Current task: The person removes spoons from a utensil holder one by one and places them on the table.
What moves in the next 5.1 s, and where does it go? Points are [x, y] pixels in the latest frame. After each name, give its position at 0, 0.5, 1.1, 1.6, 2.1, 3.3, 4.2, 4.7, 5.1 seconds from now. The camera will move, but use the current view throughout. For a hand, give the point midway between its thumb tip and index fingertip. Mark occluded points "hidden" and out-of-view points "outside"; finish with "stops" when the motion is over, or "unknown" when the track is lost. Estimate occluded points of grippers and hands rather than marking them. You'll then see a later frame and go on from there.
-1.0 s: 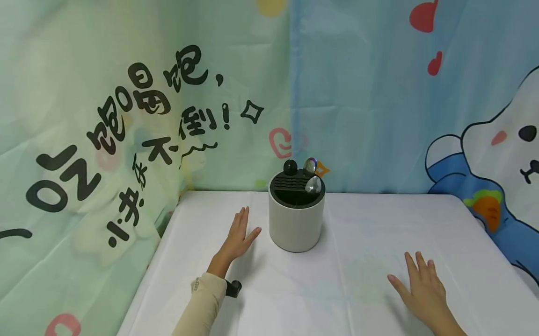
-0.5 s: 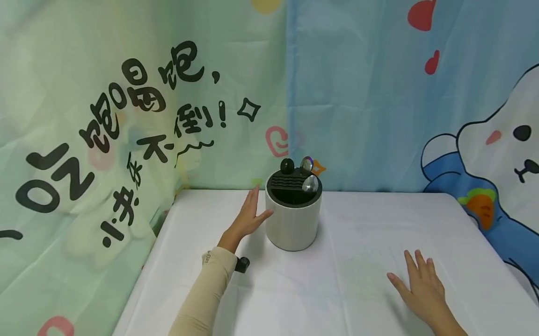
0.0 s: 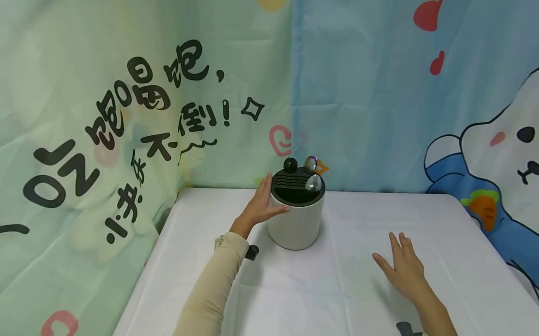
steel spoon with white handle: [313, 184] [313, 184] [313, 184] [311, 183] [309, 185] [304, 173] [320, 215] [326, 254] [324, 275]
right hand: [392, 237] [367, 202] [337, 175] [327, 178] [326, 180] [329, 146] [340, 185] [344, 216] [339, 238]

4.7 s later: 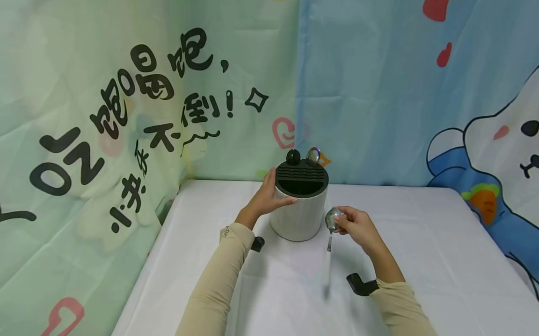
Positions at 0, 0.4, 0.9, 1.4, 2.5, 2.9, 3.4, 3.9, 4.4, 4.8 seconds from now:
steel spoon with white handle: [329, 245] [327, 266] [323, 279] stops
long iridescent purple spoon: [314, 155] [314, 155] [314, 155] [314, 155] [314, 155] [314, 156] [316, 151] [319, 140] [320, 132] [324, 139]
right hand: [347, 209] [341, 231] [336, 241] [343, 237] [343, 141] [330, 158] [335, 150] [341, 133] [345, 120] [349, 118]

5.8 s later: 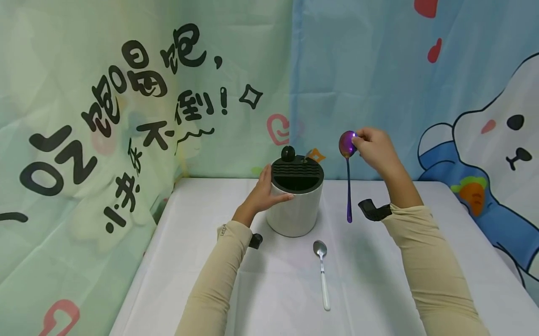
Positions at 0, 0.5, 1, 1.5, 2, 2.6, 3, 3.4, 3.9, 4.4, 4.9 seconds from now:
long iridescent purple spoon: [349, 175] [357, 202] [359, 237] [357, 260] [352, 271] [350, 272] [348, 275] [349, 277] [351, 276] stops
right hand: [364, 142] [370, 165] [369, 195] [366, 218] [362, 228] [358, 231] [354, 233] [351, 234] [360, 236] [366, 234] [367, 225]

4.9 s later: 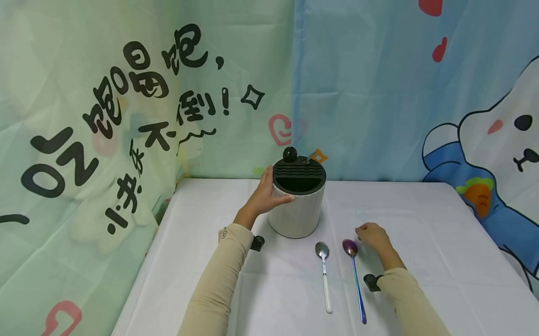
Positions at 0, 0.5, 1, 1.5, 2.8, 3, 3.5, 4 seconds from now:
steel spoon with white handle: hidden hidden hidden [311, 159] [312, 150] [312, 149] [312, 146] [322, 147]
right hand: [370, 227] [355, 195] [345, 174] [333, 163] [327, 155] [328, 152] [332, 142] [342, 131]

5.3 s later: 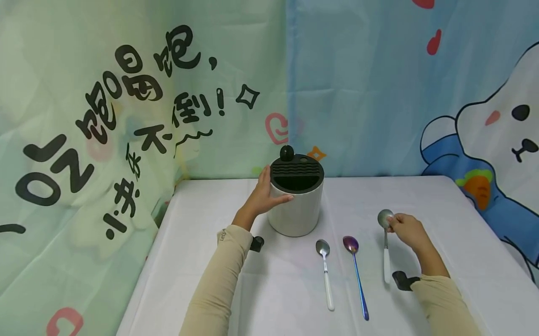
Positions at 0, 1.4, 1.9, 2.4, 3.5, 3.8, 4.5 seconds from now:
steel spoon with white handle: [386, 245] hidden [385, 269] stops
long black spoon: [286, 153] [286, 153] [286, 153] [286, 153] [289, 149] [293, 140] [315, 126]

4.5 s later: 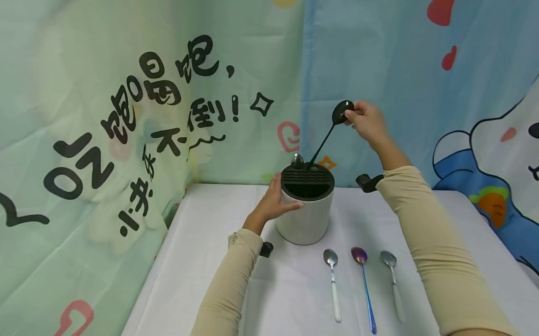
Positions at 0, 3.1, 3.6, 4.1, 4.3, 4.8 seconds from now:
long black spoon: [328, 134] [445, 297] [416, 282] [416, 282] [416, 282] hidden
right hand: [355, 115] [422, 248] [425, 237] unknown

